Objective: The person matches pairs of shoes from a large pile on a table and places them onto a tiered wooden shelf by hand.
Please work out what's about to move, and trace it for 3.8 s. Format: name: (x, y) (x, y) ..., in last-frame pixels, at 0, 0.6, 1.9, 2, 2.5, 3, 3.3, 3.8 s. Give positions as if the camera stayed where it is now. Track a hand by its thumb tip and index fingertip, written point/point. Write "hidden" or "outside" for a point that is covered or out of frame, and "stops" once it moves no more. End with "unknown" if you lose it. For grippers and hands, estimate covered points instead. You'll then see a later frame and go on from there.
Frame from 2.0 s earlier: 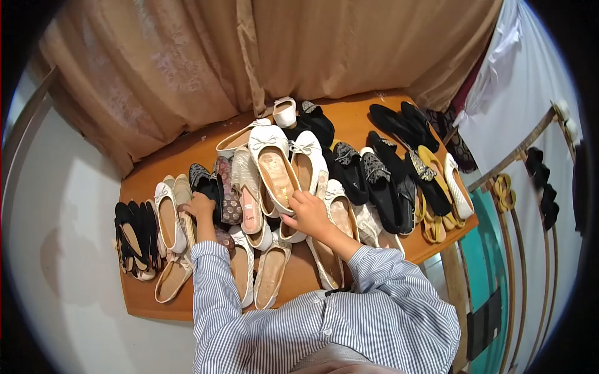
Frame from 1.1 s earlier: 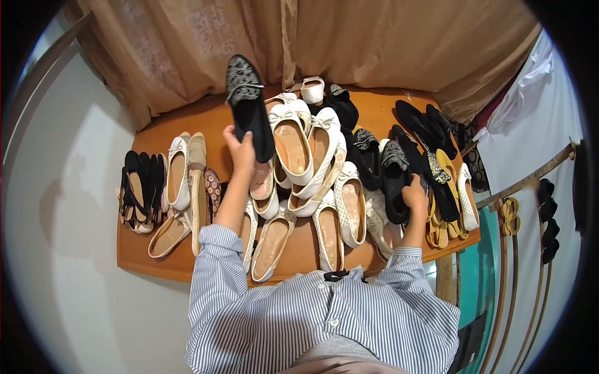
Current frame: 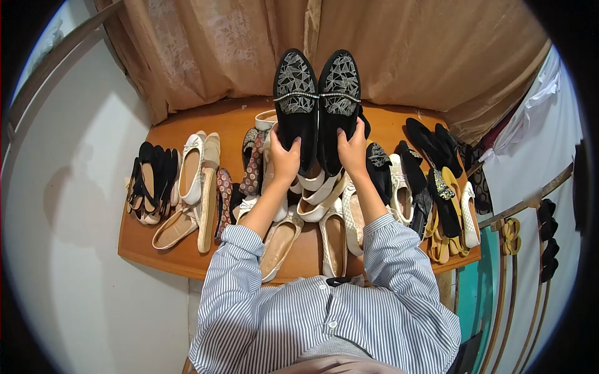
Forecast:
black loafer with silver geometric pattern: (296, 109) (341, 102) (546, 293) stops
black loafer with silver geometric pattern: (339, 109) (382, 114) (541, 308) stops
left hand: (299, 138)/(283, 124) (339, 142)/(326, 113) (546, 288)/(546, 284) (545, 287)/(545, 283) (551, 287)/(554, 277) (508, 155)/(502, 145) (402, 150)/(399, 149) (385, 212)/(378, 200)
right hand: (341, 129)/(353, 116) (380, 135)/(394, 126) (543, 314)/(543, 315) (542, 315)/(543, 316) unknown

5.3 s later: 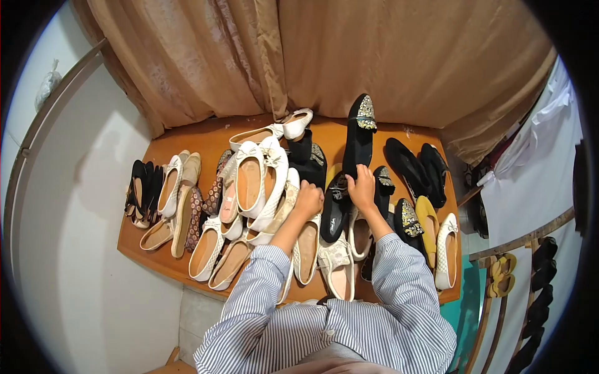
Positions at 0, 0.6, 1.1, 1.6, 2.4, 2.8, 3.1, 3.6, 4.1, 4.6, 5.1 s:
black loafer with gold embroidery: (359, 134) (411, 161) (330, 193) (322, 186) (330, 189) (327, 187) (346, 182) (497, 299) hidden hidden hidden
black loafer with gold embroidery: (315, 166) (368, 196) (358, 196) (361, 189) (368, 191) (365, 189) (387, 189) (495, 323) hidden hidden hidden
left hand: (318, 199)/(321, 198) (359, 242)/(365, 238) (332, 228)/(330, 217) (316, 227)/(315, 209) (320, 231)/(319, 209) (320, 230)/(317, 207) (333, 227)/(333, 202) (455, 314)/(476, 291) unknown
right hand: (349, 176)/(357, 167) (380, 194)/(388, 190) (350, 233)/(358, 222) (365, 231)/(376, 212) (360, 236)/(375, 214) (358, 236)/(373, 214) (372, 238)/(391, 217) (459, 337)/(479, 338) unknown

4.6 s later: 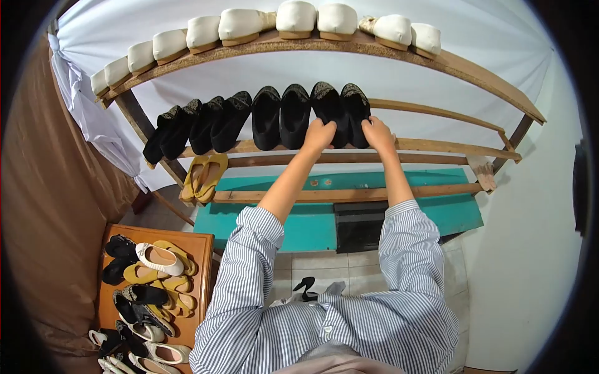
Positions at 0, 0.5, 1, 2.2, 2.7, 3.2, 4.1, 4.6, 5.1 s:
black loafer with gold embroidery: (124, 305) (124, 305) (124, 305) (118, 305) (120, 315) (131, 324) (132, 328) (142, 323) (131, 332)
black loafer with gold embroidery: (146, 295) (146, 295) (146, 295) (146, 295) (146, 295) (138, 293) (134, 350) (128, 358) (130, 354)
left hand: (334, 124)/(332, 128) (331, 123)/(325, 130) (189, 185)/(178, 166) (145, 352)/(137, 349) (140, 349)/(134, 350) (141, 347)/(130, 341) (138, 359)/(135, 354) (135, 367)/(129, 364) (136, 360)/(130, 359)
right hand: (365, 123)/(372, 117) (364, 120)/(372, 115) (182, 153)/(182, 143) (139, 329)/(133, 324) (142, 337)/(137, 336) (138, 308)/(133, 299) (135, 335)/(131, 324) (145, 335)/(147, 322) (140, 343)/(131, 332)

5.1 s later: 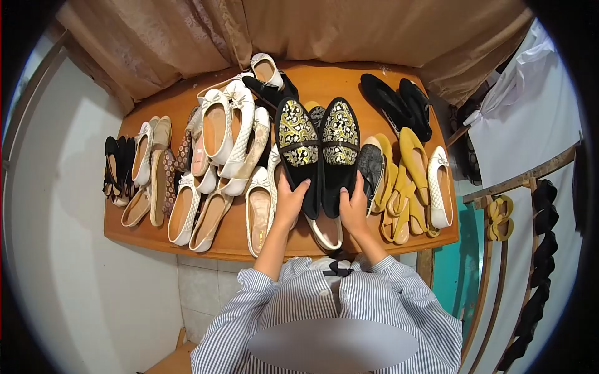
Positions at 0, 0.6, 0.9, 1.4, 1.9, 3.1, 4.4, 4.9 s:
black loafer with gold embroidery: (340, 155) (369, 156) (378, 164) stops
black loafer with gold embroidery: (299, 155) (329, 154) (334, 155) (334, 155) (334, 155) (334, 155) (337, 159) (335, 146)
black loafer with gold embroidery: hidden hidden hidden hidden hidden (304, 141) (289, 129) (304, 138)
white flat with tan insole: (267, 71) (267, 71) (267, 71) (267, 71) (267, 71) (317, 79) (343, 86) (343, 86)
black loafer with grey patterned toe: (265, 93) (265, 93) (265, 93) (266, 95) (269, 104) (276, 108) stops
black flat with pale insole: hidden hidden hidden (289, 86) (289, 88) (328, 88) (398, 109) (398, 109)
left hand: (308, 182)/(297, 163) (331, 180)/(321, 161) (320, 151)/(320, 144) (296, 126)/(294, 104) (292, 142)/(292, 133) (300, 127)/(296, 118) (291, 155)/(284, 141) (296, 161)/(292, 146)
right hand: (344, 190)/(355, 170) (374, 180)/(382, 168) (380, 183)/(386, 175) (362, 132)/(368, 118) (294, 112)/(294, 100) (340, 56)/(340, 61) (350, 180)/(359, 165) (352, 170)/(361, 144)

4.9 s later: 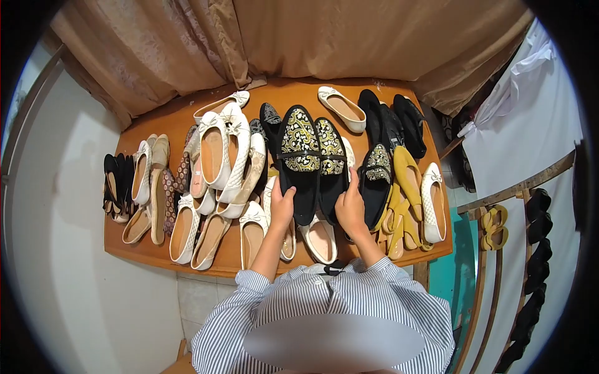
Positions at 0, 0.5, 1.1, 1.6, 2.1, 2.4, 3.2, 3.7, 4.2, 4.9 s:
black loafer with gold embroidery: (375, 183) (375, 183) (345, 162) (347, 154) (350, 154) (361, 162) (497, 325) hidden outside hidden
black loafer with gold embroidery: (299, 164) (292, 164) (306, 165) (301, 157) (304, 159) (314, 166) (503, 320) hidden (502, 373) hidden
left hand: (292, 187)/(288, 171) (288, 187)/(282, 172) (300, 188)/(295, 172) (293, 181)/(289, 165) (297, 184)/(294, 165) (306, 190)/(305, 171) (476, 329)/(498, 303) unknown
right hand: (347, 194)/(355, 168) (380, 185)/(396, 171) (364, 179)/(371, 161) (364, 173)/(372, 153) (366, 175)/(376, 155) (374, 185)/(386, 166) (487, 339)/(494, 342) unknown

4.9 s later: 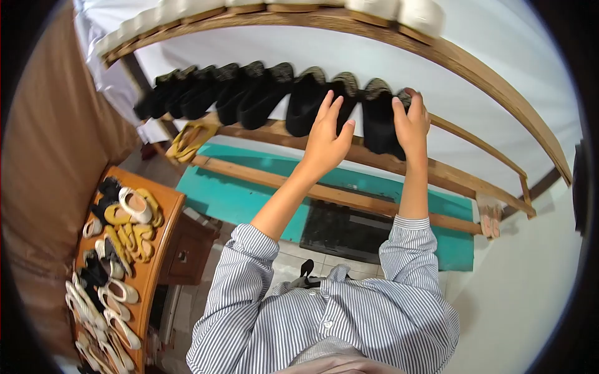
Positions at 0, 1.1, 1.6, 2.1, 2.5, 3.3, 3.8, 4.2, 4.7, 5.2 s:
black espadrille with beige sole: (117, 252) (117, 252) (105, 251) (96, 255) (89, 254) (76, 251) (65, 248) stops
mustard yellow slingback flat: (121, 214) (121, 214) (118, 218) (120, 228) (122, 225) (107, 251) (98, 253) stops
mustard yellow slingback flat: (118, 241) (118, 241) (118, 241) (118, 241) (118, 241) (112, 242) (110, 244) (104, 245) (111, 244) (115, 243)
left hand: (351, 122)/(339, 100) (104, 267)/(103, 263) (125, 257)/(108, 243) (117, 267)/(110, 256) (115, 268)/(108, 258) (107, 260)/(105, 255) (98, 261)/(95, 257) (101, 260)/(92, 255) (115, 259)/(118, 265) (118, 255)/(119, 256)
right hand: (395, 101)/(407, 91) (114, 250)/(113, 242) (122, 226)/(121, 218) (111, 251)/(121, 242) (116, 243)/(121, 240) (116, 234)/(120, 227) (117, 239)/(121, 235) (126, 231)/(128, 227) (136, 233)/(136, 223) (126, 235)/(132, 230)

